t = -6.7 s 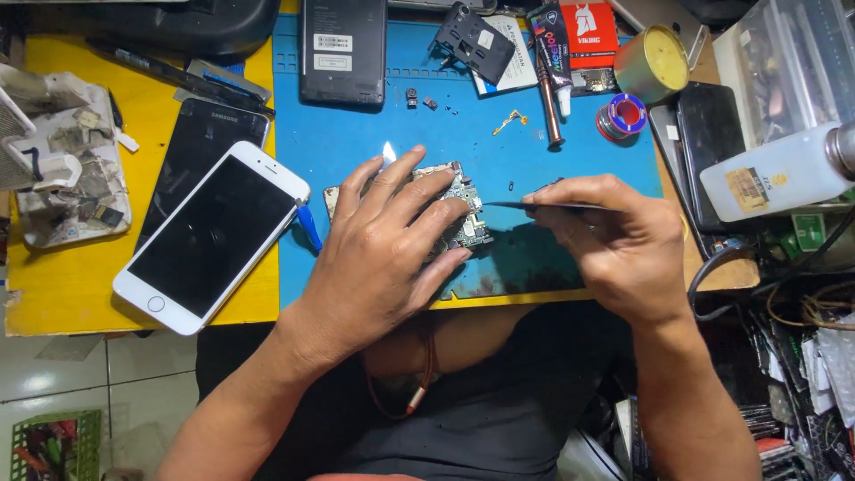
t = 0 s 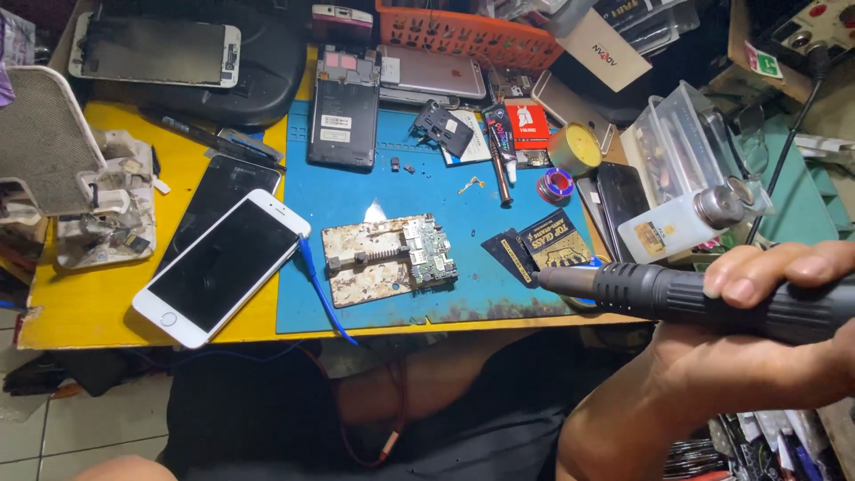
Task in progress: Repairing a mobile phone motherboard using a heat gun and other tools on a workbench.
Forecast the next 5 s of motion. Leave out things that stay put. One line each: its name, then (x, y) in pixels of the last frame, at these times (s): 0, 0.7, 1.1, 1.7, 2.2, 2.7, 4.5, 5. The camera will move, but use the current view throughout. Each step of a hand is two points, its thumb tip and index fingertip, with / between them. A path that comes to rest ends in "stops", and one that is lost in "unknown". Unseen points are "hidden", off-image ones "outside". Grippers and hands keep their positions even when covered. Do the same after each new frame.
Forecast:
black heat gun: (721, 299) (671, 183) (681, 148) (644, 133) (641, 136) (642, 139) (639, 161) (600, 172)
left hand: (255, 446)/(260, 440) (542, 257)/(546, 166) (632, 267)/(604, 235) (607, 247)/(603, 207) (602, 259)/(604, 216) (600, 254)/(599, 218) (600, 234)/(618, 182) (626, 216)/(637, 167)
right hand: outside/(796, 279) (725, 127)/(681, 141) (664, 259)/(714, 120) outside (853, 36)/outside outside (686, 315)/(714, 284) unknown

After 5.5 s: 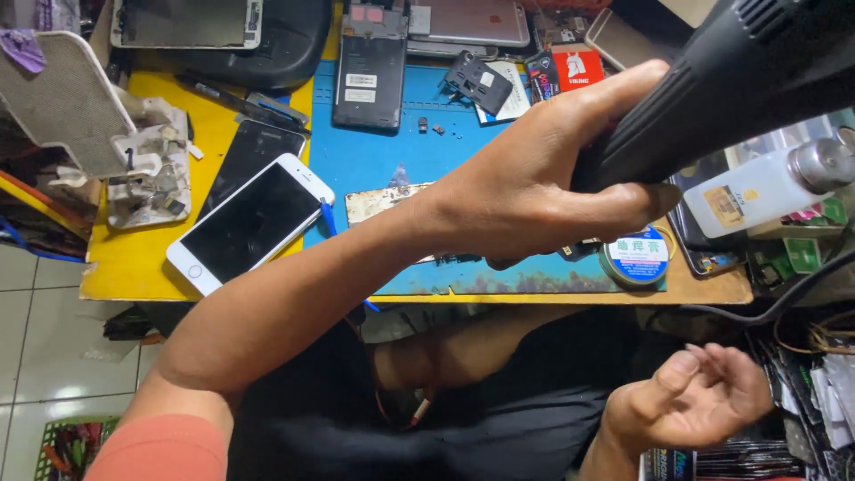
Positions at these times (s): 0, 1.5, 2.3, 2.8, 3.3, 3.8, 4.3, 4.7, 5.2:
black heat gun: (708, 94) (632, 59) (609, 95) (593, 85) (568, 71) (546, 64) (542, 51) (539, 61) (543, 55)
blue USB cable: (370, 306) (370, 306) (370, 306) (370, 306) (400, 344) (445, 324) (600, 195) (515, 332) (521, 328)
left hand: (674, 200)/(675, 159) (689, 80)/(670, 81) (668, 109)/(644, 110) (670, 101)/(641, 107) (641, 76)/(621, 89) (623, 52)/(597, 83) (618, 42)/(593, 92) (609, 48)/(577, 97) (614, 44)/(579, 91)
right hand: (689, 357)/(726, 354) (459, 333)/(454, 326) (411, 351)/(428, 318) (384, 350)/(406, 328) (422, 385)/(412, 358) (530, 381)/(508, 346) (599, 209)/(604, 171) (526, 198)/(526, 179) (534, 195)/(537, 178)

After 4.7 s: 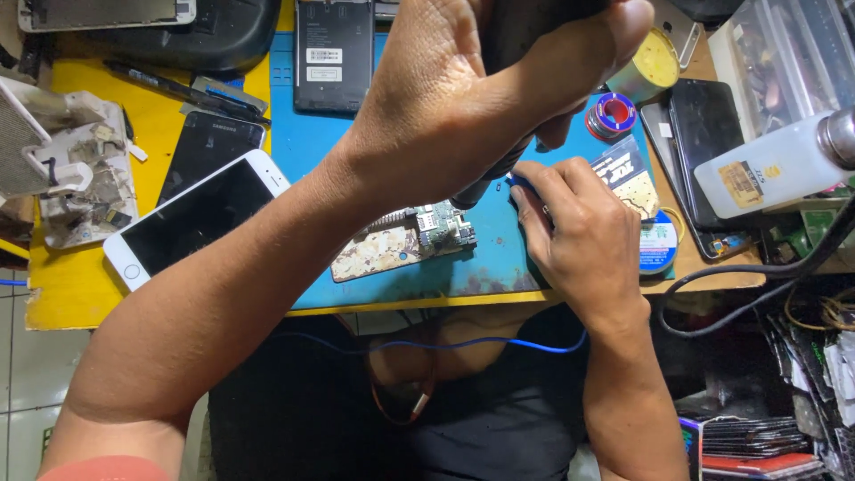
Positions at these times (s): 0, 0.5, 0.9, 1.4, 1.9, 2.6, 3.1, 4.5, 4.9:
black heat gun: (534, 33) (540, 25) (559, 2) (572, 8) (559, 8) (549, 22) (545, 18) (530, 79) (534, 64)
blue USB cable: (514, 342) (519, 336) (524, 374) (475, 404) stops
metal soldering iron sleeve: (552, 140) (552, 140) (552, 140) (552, 140) (551, 113) (550, 84) (555, 93) (591, 140) (591, 140)
left hand: (634, 11)/(586, 79) (640, 5)/(588, 70) (648, 18)/(619, 28) (643, 37)/(614, 22) (632, 35)/(607, 33) (634, 42)/(595, 36) (633, 37)/(595, 38) (640, 58)/(594, 99) (644, 50)/(616, 66)
right hand: (521, 187)/(520, 166) (530, 184)/(533, 165) (506, 466)/(507, 447) (578, 179)/(578, 156) (559, 89)/(578, 63) (553, 87)/(576, 79) (549, 111)/(575, 86) (478, 362)/(492, 356) (426, 374)/(429, 358)

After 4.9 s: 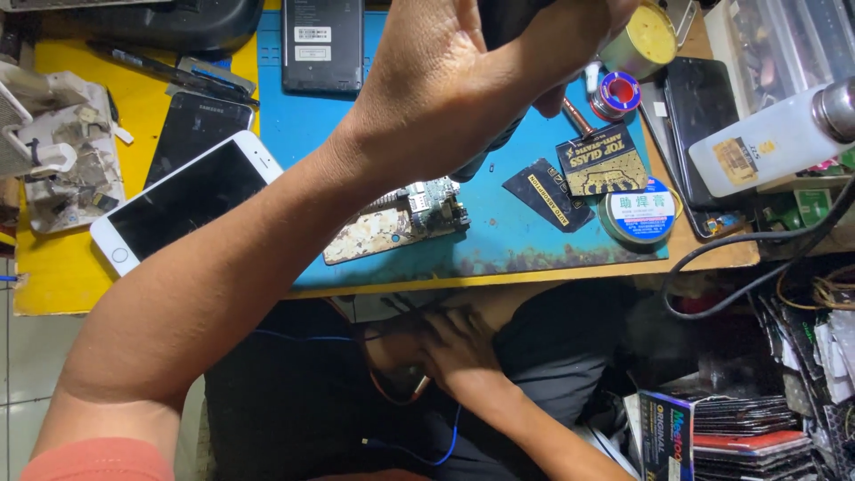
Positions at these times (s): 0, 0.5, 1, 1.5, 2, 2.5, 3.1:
black heat gun: (514, 27) outside outside outside outside outside (525, 1)
left hand: (625, 6)/(599, 28) outside/(598, 20) outside/(578, 18) outside/(586, 23) outside/(590, 20) outside/(577, 22) outside/(566, 36)
right hand: (421, 358)/(424, 343) (514, 290)/(516, 281) (558, 104)/(572, 89) (584, 93)/(594, 60) (563, 71)/(573, 74) (517, 24)/(528, 15) (515, 145)/(506, 124)

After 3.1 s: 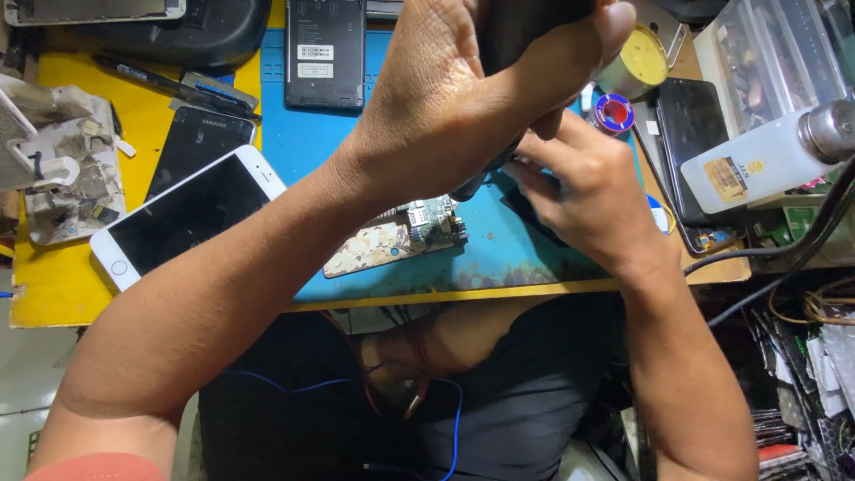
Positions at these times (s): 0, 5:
black heat gun: (528, 33) (533, 50)
dark metal tweezers: (524, 160) (504, 194)
left hand: (615, 15)/(567, 66) (611, 43)/(562, 85)
right hand: (514, 161)/(504, 141) (499, 171)/(497, 177)

